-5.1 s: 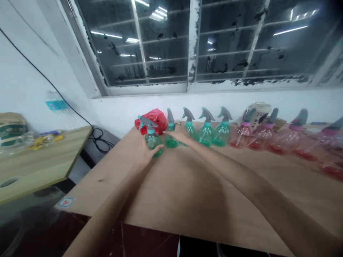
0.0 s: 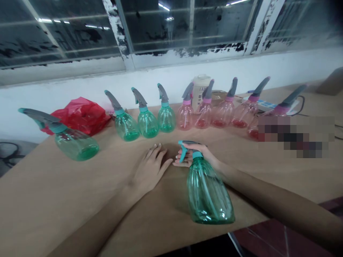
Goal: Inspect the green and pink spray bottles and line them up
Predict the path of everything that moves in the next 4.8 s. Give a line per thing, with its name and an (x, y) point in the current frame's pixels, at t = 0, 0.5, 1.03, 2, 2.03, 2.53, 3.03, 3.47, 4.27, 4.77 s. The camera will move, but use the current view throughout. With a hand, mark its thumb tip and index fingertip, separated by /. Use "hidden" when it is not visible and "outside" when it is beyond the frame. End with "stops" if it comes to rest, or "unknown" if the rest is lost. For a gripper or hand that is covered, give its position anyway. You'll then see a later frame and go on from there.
green spray bottle: (206, 186) (207, 187) (208, 187) (207, 183) (207, 183) (200, 178) (197, 163) (203, 156) (107, 148) (102, 136)
left hand: (170, 161)/(166, 151) (168, 161)/(166, 152) (169, 161)/(166, 152) (170, 161)/(166, 151) (170, 161)/(166, 151) (169, 159)/(168, 153) (171, 160)/(174, 159) (218, 190)/(196, 150) (118, 158)/(95, 148) (115, 146)/(87, 138)
right hand: (184, 145)/(182, 148) (182, 145)/(176, 152) (183, 144)/(181, 151) (187, 136)/(179, 147) (187, 136)/(180, 147) (191, 134)/(182, 143) (208, 119)/(191, 128) (208, 135)/(200, 126) (174, 172)/(173, 155) (150, 143)/(151, 138)

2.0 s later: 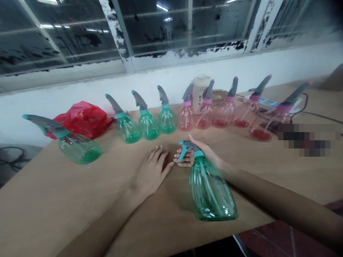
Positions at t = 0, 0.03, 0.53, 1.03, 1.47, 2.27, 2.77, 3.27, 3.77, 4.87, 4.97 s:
green spray bottle: (210, 184) (209, 184) (203, 180) (198, 164) (203, 158) (111, 150) (106, 139) (102, 139) (101, 141) (99, 139) (99, 139)
green spray bottle: (125, 124) (125, 124) (125, 124) (125, 124) (125, 124) (125, 124) (125, 124) (126, 129) (132, 151) (187, 163) (188, 164)
left hand: (172, 163)/(168, 153) (172, 163)/(168, 153) (171, 161)/(170, 155) (172, 163)/(176, 161) (221, 193)/(197, 152) (121, 161)/(97, 152) (118, 149)/(90, 142) (110, 149)/(84, 146) (109, 150)/(79, 147) (192, 190)/(181, 159) (190, 188)/(183, 165)
right hand: (189, 137)/(181, 149) (189, 137)/(182, 149) (193, 135)/(184, 145) (209, 120)/(192, 130) (209, 138)/(201, 128) (177, 175)/(174, 157) (152, 146)/(153, 140) (110, 126)/(123, 118) (112, 151)/(131, 139) (184, 137)/(177, 140) (183, 136)/(176, 140)

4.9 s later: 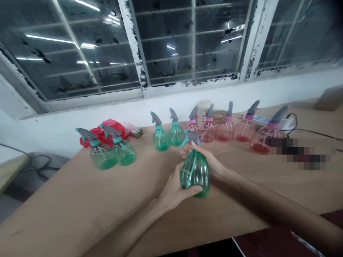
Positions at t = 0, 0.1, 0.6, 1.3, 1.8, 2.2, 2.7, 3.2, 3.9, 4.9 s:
green spray bottle: (195, 168) (196, 169) (206, 182) (213, 186) (215, 189) (216, 189) (215, 187) (216, 191) (216, 189) (216, 187)
left hand: (200, 188)/(190, 164) (199, 186)/(192, 169) (193, 180)/(193, 182) (174, 165)/(175, 167) (175, 166)/(176, 168) (175, 166)/(176, 166) (175, 166)/(176, 165) (175, 166)/(175, 165) (175, 167)/(172, 161) (177, 170)/(173, 159)
right hand: (193, 145)/(187, 148) (192, 144)/(186, 148) (196, 158)/(185, 154) (193, 149)/(188, 156) (193, 152)/(190, 154) (192, 152)/(188, 158) (192, 152)/(187, 156) (194, 150)/(190, 154) stops

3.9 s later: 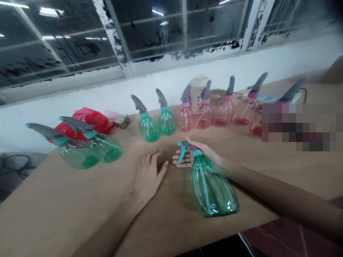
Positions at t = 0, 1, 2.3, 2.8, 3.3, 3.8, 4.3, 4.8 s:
green spray bottle: (211, 182) (211, 181) (212, 183) (213, 185) (212, 182) (213, 183) (205, 167) (127, 140)
left hand: (165, 162)/(162, 154) (168, 165)/(163, 153) (169, 165)/(162, 152) (169, 165)/(162, 153) (169, 166)/(164, 153) (170, 167)/(164, 154) (177, 175)/(172, 162) (178, 176)/(172, 165)
right hand: (186, 140)/(180, 150) (187, 139)/(180, 149) (187, 139)/(180, 151) (188, 141)/(186, 151) (189, 138)/(181, 150) (188, 141)/(187, 149) (193, 124)/(183, 131) (94, 132)/(103, 118)

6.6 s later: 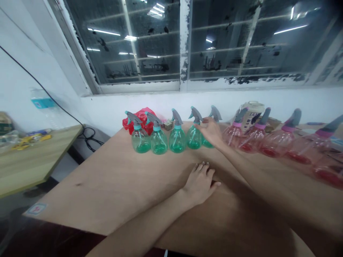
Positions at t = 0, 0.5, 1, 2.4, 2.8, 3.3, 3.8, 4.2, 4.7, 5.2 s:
green spray bottle: (195, 133) (196, 135) (225, 164) (254, 198) (262, 202) (260, 203) (263, 207) (266, 203) (272, 210) (260, 200)
left hand: (221, 184)/(214, 171) (220, 183)/(214, 171) (253, 226)/(251, 222) (217, 169)/(215, 169) (217, 170)/(216, 169) (218, 170)/(215, 169) (211, 168)/(208, 165) (211, 169)/(208, 162) stops
right hand: (196, 124)/(202, 119) (193, 128)/(199, 131) (219, 152)/(219, 136) (237, 153)/(229, 157) (237, 155)/(232, 158) (236, 153)/(229, 160) (238, 155)/(236, 163) (239, 152)/(234, 160) (239, 157)/(238, 164) (240, 152)/(231, 157)

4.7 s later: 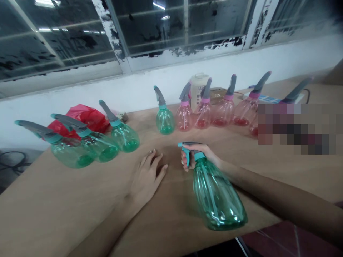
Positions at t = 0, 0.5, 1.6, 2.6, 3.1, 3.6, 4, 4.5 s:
green spray bottle: (215, 189) (208, 180) (169, 144) (144, 127) stops
green spray bottle: (165, 116) (165, 116) (165, 116) (165, 116) (165, 116) (167, 128) (189, 157) (193, 151)
left hand: (165, 166)/(163, 156) (165, 167)/(163, 156) (168, 171)/(164, 160) (168, 172)/(164, 161) (168, 171)/(164, 160) (165, 168)/(163, 160) (165, 167)/(163, 158) (172, 159)/(170, 150)
right hand: (184, 146)/(183, 154) (186, 139)/(180, 147) (144, 124)/(146, 115) (133, 121)/(139, 104) (160, 112)/(170, 105) (157, 124)/(170, 121) (184, 162)/(184, 141) (186, 138)/(183, 127)

